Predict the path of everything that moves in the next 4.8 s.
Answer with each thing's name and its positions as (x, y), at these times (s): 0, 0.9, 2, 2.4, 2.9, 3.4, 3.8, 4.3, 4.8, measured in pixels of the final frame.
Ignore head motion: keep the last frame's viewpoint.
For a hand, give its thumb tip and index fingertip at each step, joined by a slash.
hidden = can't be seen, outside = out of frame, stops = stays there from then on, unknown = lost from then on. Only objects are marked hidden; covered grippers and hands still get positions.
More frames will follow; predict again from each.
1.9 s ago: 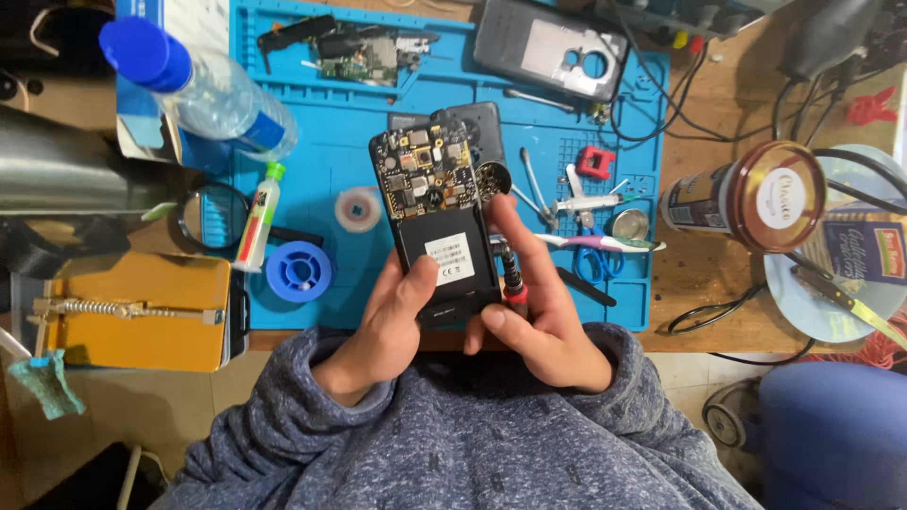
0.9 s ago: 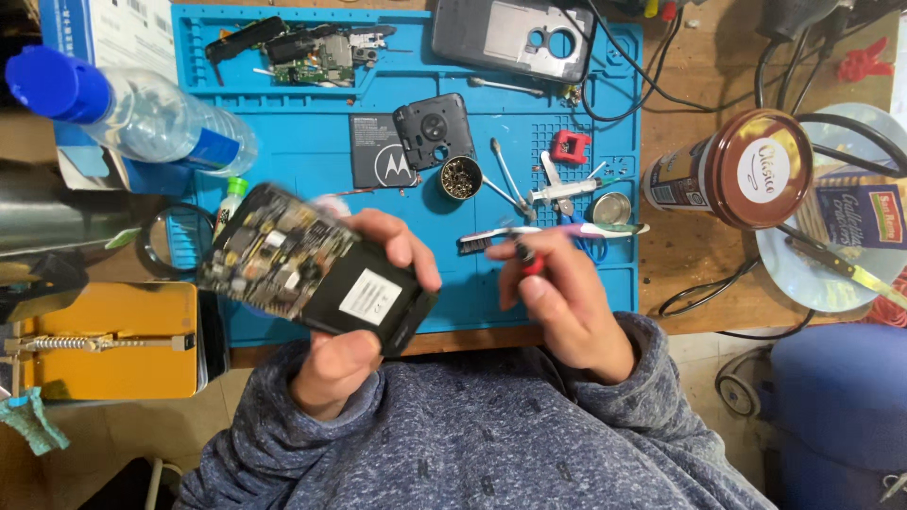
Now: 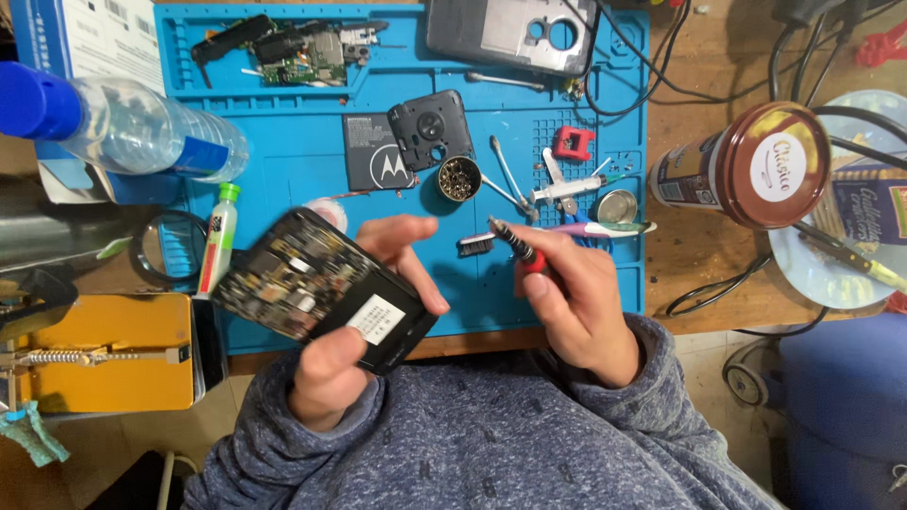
opened black smartphone with exposed circuit board: (329, 289) (371, 325) (352, 307) (346, 303) (342, 321) (343, 316) stops
red and black precision screwdriver: (534, 264) (521, 277) (514, 282) (515, 283) (513, 282) (512, 283) (513, 280) stops
left hand: (360, 335)/(406, 248) (409, 366)/(464, 262) (380, 355)/(446, 257) (373, 358)/(437, 248) (380, 371)/(428, 264) stops
right hand: (535, 284)/(507, 236) (519, 295)/(492, 247) (515, 303)/(497, 257) (514, 303)/(496, 259) (511, 302)/(491, 258) (512, 303)/(491, 261) (512, 300)/(493, 256) stops

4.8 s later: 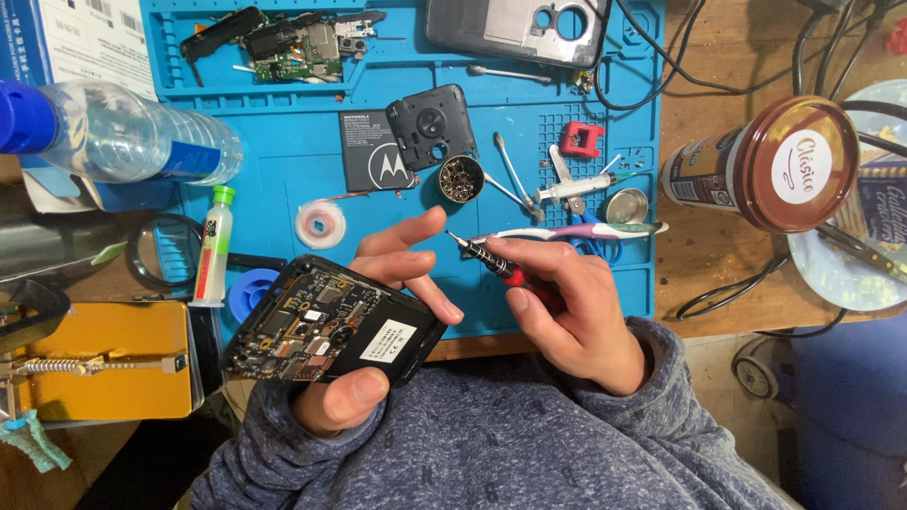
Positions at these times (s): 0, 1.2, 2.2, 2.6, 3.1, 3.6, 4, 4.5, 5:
opened black smartphone with exposed circuit board: (336, 326) (501, 242) (482, 245) (476, 249) (411, 303) (387, 306) (394, 285) (385, 280) (384, 279)
red and black precision screwdriver: (516, 278) (578, 241) (560, 241) (555, 244) (477, 287) (482, 277) (605, 248) (592, 242) (578, 242)
left hand: (379, 384)/(427, 270) (415, 322)/(335, 201) outside/(799, 496) (398, 404)/(394, 361) (418, 405)/(421, 397) (391, 383)/(385, 389) (385, 356)/(388, 360) (363, 346)/(401, 342) (399, 340)/(422, 346)
right hand: (516, 299)/(499, 252) (541, 274)/(590, 186) (523, 278)/(583, 180) (526, 273)/(575, 182) (461, 320)/(486, 223) (463, 311)/(493, 213) (578, 278)/(641, 187) (567, 266)/(631, 189) (561, 263)/(601, 224)

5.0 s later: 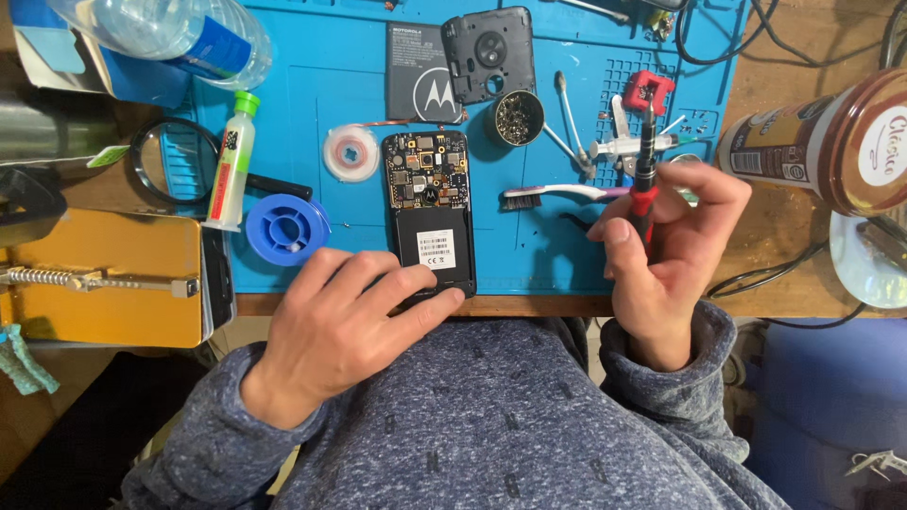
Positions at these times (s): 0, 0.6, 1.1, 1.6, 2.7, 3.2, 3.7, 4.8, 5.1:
red and black precision screwdriver: (641, 203) (574, 254) (564, 271) (593, 263) (561, 286) (561, 287) (560, 287) (556, 273) (552, 282)
left hand: (433, 288)/(457, 297) (449, 303)/(460, 297) (468, 271)/(466, 255) (442, 274)/(448, 266) (410, 266)/(410, 259) (412, 269)/(411, 262) (417, 271)/(410, 263) (378, 246)/(398, 244) (403, 257)/(407, 251)
right hand: (619, 223)/(669, 186) (576, 280)/(575, 238) (565, 287)/(560, 255) (615, 288)/(628, 227) (611, 320)/(642, 306) (610, 323)/(636, 308) (605, 321)/(635, 307) (600, 304)/(636, 302) (596, 315)/(637, 307)

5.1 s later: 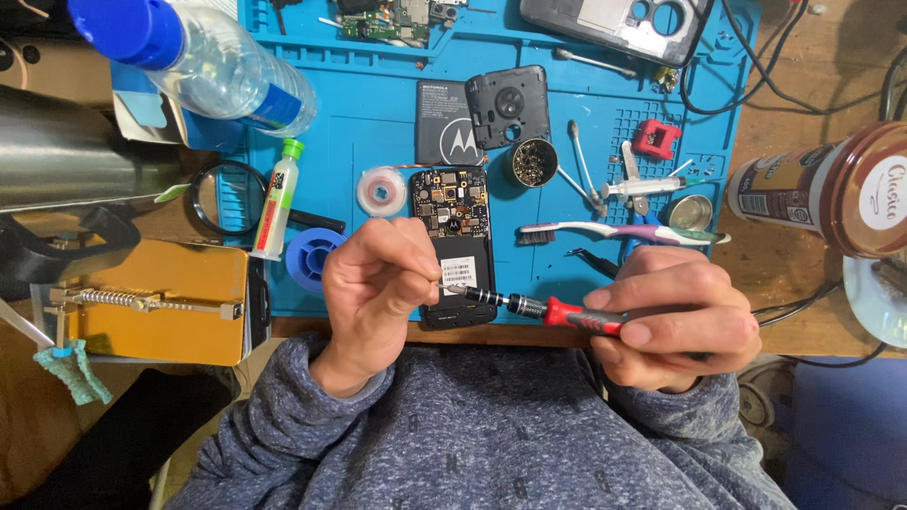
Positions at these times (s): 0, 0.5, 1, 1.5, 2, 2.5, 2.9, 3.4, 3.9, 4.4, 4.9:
red and black precision screwdriver: (561, 313) (562, 318) (565, 314) (574, 328) (582, 326) (584, 325) (595, 300) (593, 248) (586, 243) (585, 229) (662, 275)
left hand: (423, 287)/(426, 281) (431, 291)/(426, 287) (433, 292)/(428, 287) (443, 319)/(437, 293) (452, 317)/(438, 297) (455, 312)/(445, 305) (453, 313)/(428, 275) unknown
right hand: (603, 346)/(642, 339) (597, 345)/(637, 341) (601, 340)/(632, 343) (617, 355)/(651, 346) (630, 356)/(666, 343) (638, 372)/(669, 336) (659, 334)/(685, 317) (643, 277)/(676, 275) (629, 272)/(666, 266) (614, 272)/(658, 255) (713, 349)/(751, 313)

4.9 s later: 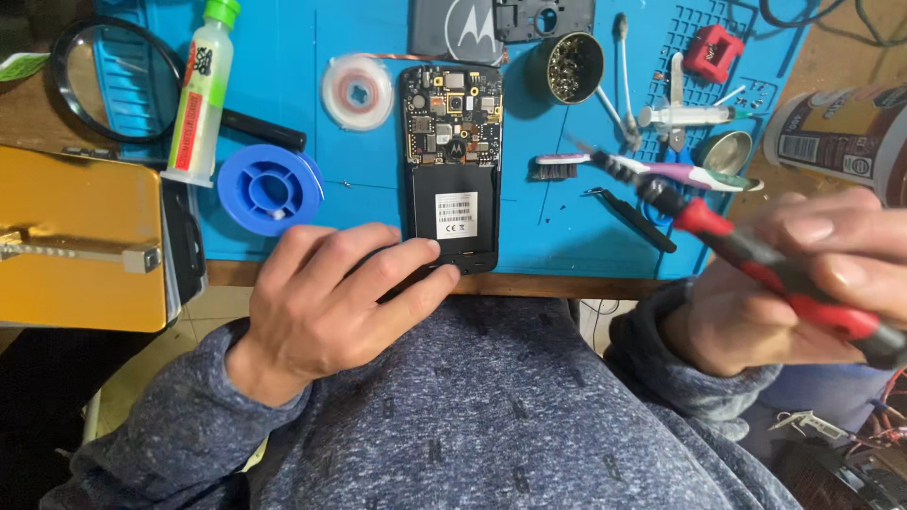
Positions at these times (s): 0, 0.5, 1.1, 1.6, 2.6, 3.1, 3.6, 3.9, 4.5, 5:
red and black precision screwdriver: (706, 224) (680, 285) (580, 296) (559, 287) (514, 316) (508, 321) (526, 317) (522, 322) (513, 333) (519, 326)
left hand: (442, 269)/(451, 279) (464, 273)/(470, 276) (448, 268)/(460, 274) (454, 262)/(464, 270) (444, 266)/(452, 279) (452, 277)/(449, 284) (441, 270)/(451, 284) (446, 270)/(455, 284) (456, 286)/(450, 287) (455, 284)/(440, 289)
right hand: (768, 317)/(798, 273) (767, 334)/outside (689, 355)/(638, 283) (616, 340)/(717, 336) (556, 379)/(639, 425) (561, 429)/(627, 433) (542, 372)/(641, 396) (533, 365)/(664, 429) (540, 371)/(659, 438) (549, 380)/(651, 442)

